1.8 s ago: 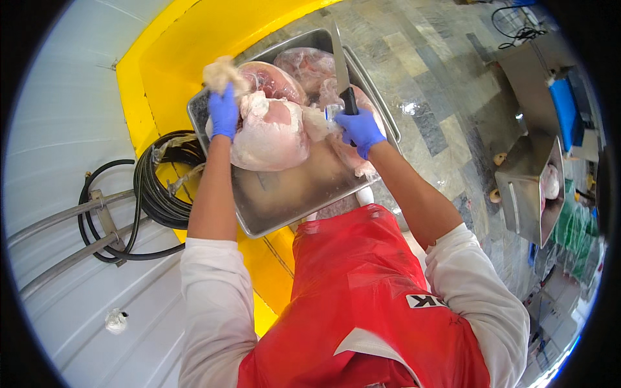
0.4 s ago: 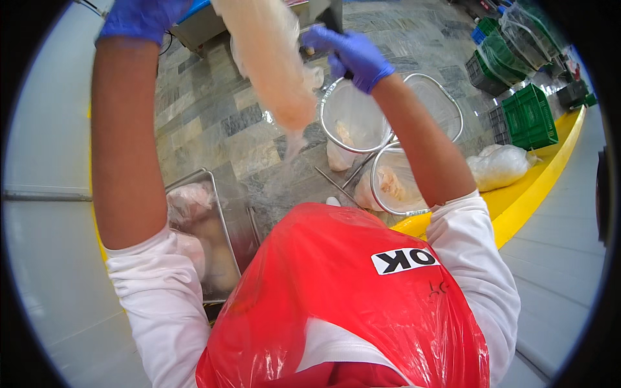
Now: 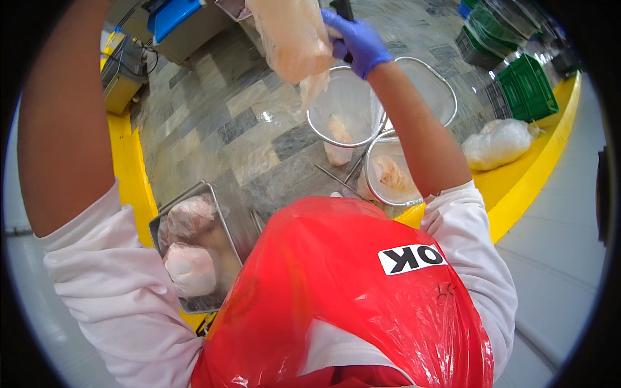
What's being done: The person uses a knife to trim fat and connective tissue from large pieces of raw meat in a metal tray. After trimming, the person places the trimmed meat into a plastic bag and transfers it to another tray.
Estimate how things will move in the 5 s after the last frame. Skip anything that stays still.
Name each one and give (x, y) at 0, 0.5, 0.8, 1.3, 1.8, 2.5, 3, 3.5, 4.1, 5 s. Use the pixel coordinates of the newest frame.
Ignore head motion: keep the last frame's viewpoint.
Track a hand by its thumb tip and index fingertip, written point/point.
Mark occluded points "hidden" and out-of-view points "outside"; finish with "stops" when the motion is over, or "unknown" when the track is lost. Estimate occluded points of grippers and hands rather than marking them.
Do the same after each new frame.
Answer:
black-handled knife: (343, 12) (411, 14) (409, 56) (398, 113) (395, 106) hidden hidden hidden hidden hidden
clear plastic meat bag: (290, 45) (333, 27) (337, 87) (340, 141) (340, 141) (340, 141) (340, 141) (340, 141) (340, 141) hidden
pale skin-on pork leg: (189, 269) (189, 269) (189, 269) (189, 269) (189, 269) (194, 269) (205, 265) (214, 254) (223, 244) (230, 248)
right hand: (325, 17)/(325, 30) (391, 10)/(389, 22) (398, 86)/(397, 94) (393, 133)/(400, 133) (390, 117)/(403, 108) (216, 197)/(209, 188) (178, 266)/(174, 250) (179, 256)/(183, 244) (182, 233)/(190, 234) (191, 216)/(199, 218)

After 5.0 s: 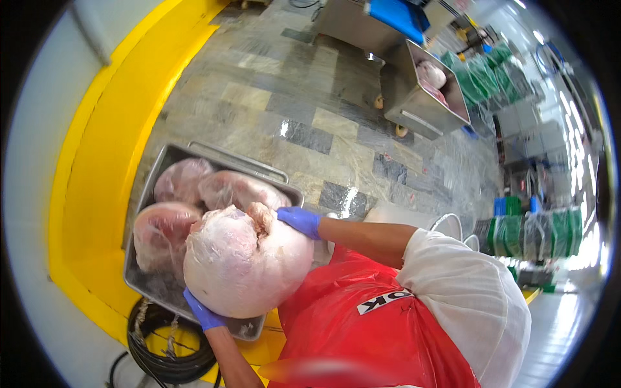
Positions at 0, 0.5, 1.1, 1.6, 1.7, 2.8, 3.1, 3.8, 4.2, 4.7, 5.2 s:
pale skin-on pork leg: (247, 260) (316, 198) (459, 109) (417, 68) (417, 68) (417, 68) (417, 68) hidden hidden hidden hidden
pink and red pork leg: (243, 191) (243, 191) (243, 191) (243, 191) (243, 191) (243, 191) (243, 191) (243, 191) (240, 201) (238, 210) (238, 209)
clear plastic meat bag: (243, 191) (243, 191) (243, 191) (243, 191) (243, 191) (243, 191) (243, 191) (244, 202) (244, 201) (242, 210) (244, 210)
left hand: (191, 282)/(201, 267) (297, 152)/(308, 155) (510, 61)/(504, 56) (379, 73)/(367, 58) (303, 142)/(284, 133) (311, 277)/(296, 282) (315, 336)/(320, 336) (380, 336)/(380, 335) (372, 330)/(372, 330) (273, 308)/(266, 305) (252, 222)/(238, 217)
right hand: (274, 216)/(270, 220) (387, 174)/(374, 176) (497, 133)/(487, 120) (412, 109)/(407, 112) (397, 137)/(394, 141) (398, 150)/(396, 153) (378, 163)/(380, 165) (286, 221)/(278, 225) (281, 226)/(279, 224) (277, 216)/(274, 215) (294, 231)/(296, 228)

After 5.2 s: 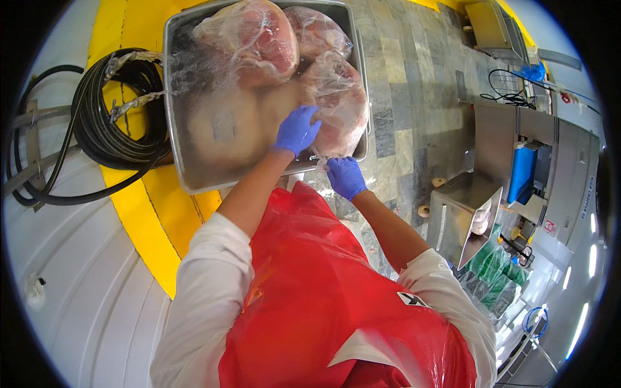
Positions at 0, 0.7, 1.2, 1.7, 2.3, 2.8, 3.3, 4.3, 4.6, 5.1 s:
pink and red pork leg: (335, 105) (334, 106) (333, 108) (323, 114) (331, 105) (322, 79) (320, 80) (322, 99) (322, 102) (313, 99)
clear plastic meat bag: (335, 111) (333, 110) (329, 108) (315, 113) (308, 109) (296, 97) (293, 110) (301, 138) (302, 141) (292, 137)
left hand: (320, 123)/(316, 106) (279, 57)/(283, 60) (273, 80)/(273, 83) (255, 115)/(258, 110) (214, 126)/(205, 137) (196, 142)/(191, 150) (220, 179)/(218, 187) (235, 215)/(226, 208) (254, 224)/(240, 209) (245, 225)/(242, 222)
right hand: (328, 169)/(331, 169) (346, 161)/(350, 158) (362, 150)/(365, 151) (374, 165)/(372, 162) (382, 70)/(375, 70) (371, 51)/(370, 44) (316, 134)/(310, 141) (319, 157)/(316, 161) (336, 154)/(332, 158) (349, 106)/(338, 113)

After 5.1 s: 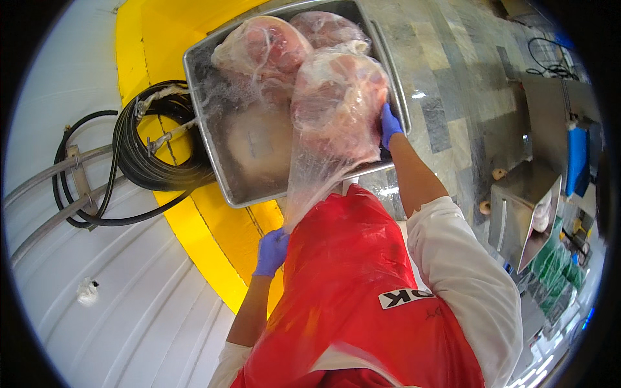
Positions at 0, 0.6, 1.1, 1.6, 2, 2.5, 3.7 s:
pink and red pork leg: (340, 105) (331, 112) (301, 121) (315, 119) (266, 120) (231, 133) (242, 128)
clear plastic meat bag: (325, 145) (313, 148) (309, 170) (314, 164) (286, 172) (250, 177) (265, 153)
left hand: (288, 235)/(286, 231) (300, 223)/(303, 222) (296, 224)/(296, 230) (300, 222)/(297, 225) (312, 225)/(309, 230) (293, 246)/(294, 248) (212, 101)/(216, 102)
right hand: (386, 104)/(378, 113) (375, 113)/(367, 119) (250, 106)/(263, 90) (357, 112)/(344, 120) (276, 141)/(290, 130) (255, 180)/(270, 162) (284, 161)/(284, 156)

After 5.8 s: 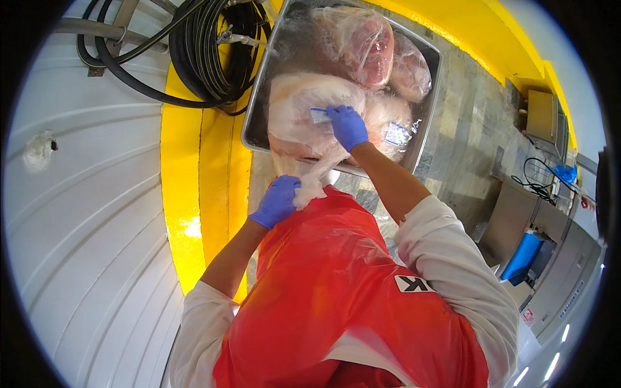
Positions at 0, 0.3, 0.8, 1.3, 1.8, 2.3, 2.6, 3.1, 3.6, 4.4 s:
pink and red pork leg: (312, 114) (317, 111) (335, 117) (345, 123) (353, 109) (334, 107) (323, 109) (326, 107) (325, 109) (335, 104)
clear plastic meat bag: (315, 165) (315, 162) (329, 154) (322, 171) (347, 175) (320, 177) (305, 176) (312, 164) (310, 171) (334, 174)
left hand: (301, 196)/(300, 179) (312, 167)/(311, 150) (329, 158)/(324, 158) (333, 184)/(326, 186) (338, 173)/(332, 163) (303, 196)/(304, 185) (297, 192)/(296, 176) (297, 173)/(299, 164) (300, 187)/(299, 180) (327, 191)/(328, 181)
right hand: (330, 123)/(326, 111) (315, 175)/(312, 166) (336, 163)/(327, 162) (355, 177)/(347, 167) (342, 211)/(337, 202) (356, 157)/(353, 139) (334, 106)/(339, 88) (406, 129)/(410, 128) (355, 106)/(357, 96) (334, 184)/(334, 164)

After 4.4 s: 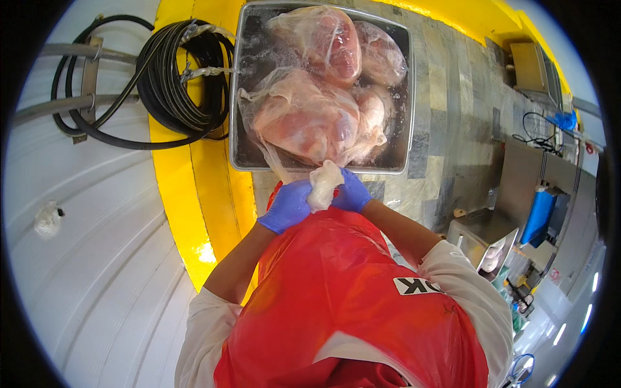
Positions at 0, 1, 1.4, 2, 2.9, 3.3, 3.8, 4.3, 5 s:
pink and red pork leg: (306, 116) (327, 96) (323, 99) (367, 98) (337, 121) (356, 136) (339, 116) (339, 116) (306, 120)
clear plastic meat bag: (324, 182) (337, 151) (332, 144) (329, 146) (298, 186) (270, 185) (335, 146) (391, 88) (340, 214)
left hand: (319, 202)/(318, 191) (335, 172)/(330, 163) (332, 166)/(324, 163) (336, 159)/(334, 138) (298, 202)/(297, 200) (244, 196)/(250, 198) (324, 157)/(327, 139) (379, 106)/(380, 99) (327, 246)/(319, 211)
right hand: (328, 191)/(323, 172) (342, 169)/(346, 148) (339, 175)/(337, 152) (345, 159)/(348, 159) (324, 197)/(321, 163) (327, 191)/(317, 179) (348, 172)/(343, 168) (446, 113)/(432, 100) (336, 160)/(332, 132)

